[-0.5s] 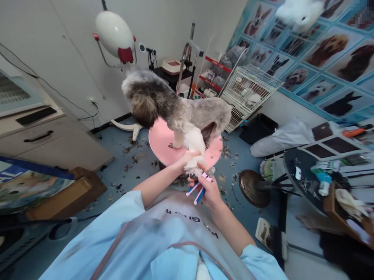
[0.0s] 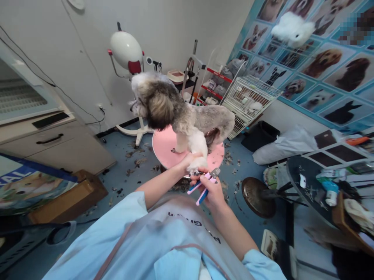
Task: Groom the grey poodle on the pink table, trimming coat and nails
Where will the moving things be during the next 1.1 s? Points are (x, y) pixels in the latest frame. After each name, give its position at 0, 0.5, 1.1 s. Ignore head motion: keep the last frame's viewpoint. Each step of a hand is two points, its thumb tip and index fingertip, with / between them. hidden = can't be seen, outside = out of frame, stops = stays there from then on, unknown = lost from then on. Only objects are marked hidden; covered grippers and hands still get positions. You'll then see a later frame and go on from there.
pink and blue nail clippers: (202, 187) (205, 184) (197, 177)
right hand: (200, 176)/(199, 170) (196, 175)/(200, 173) (192, 171)/(196, 173)

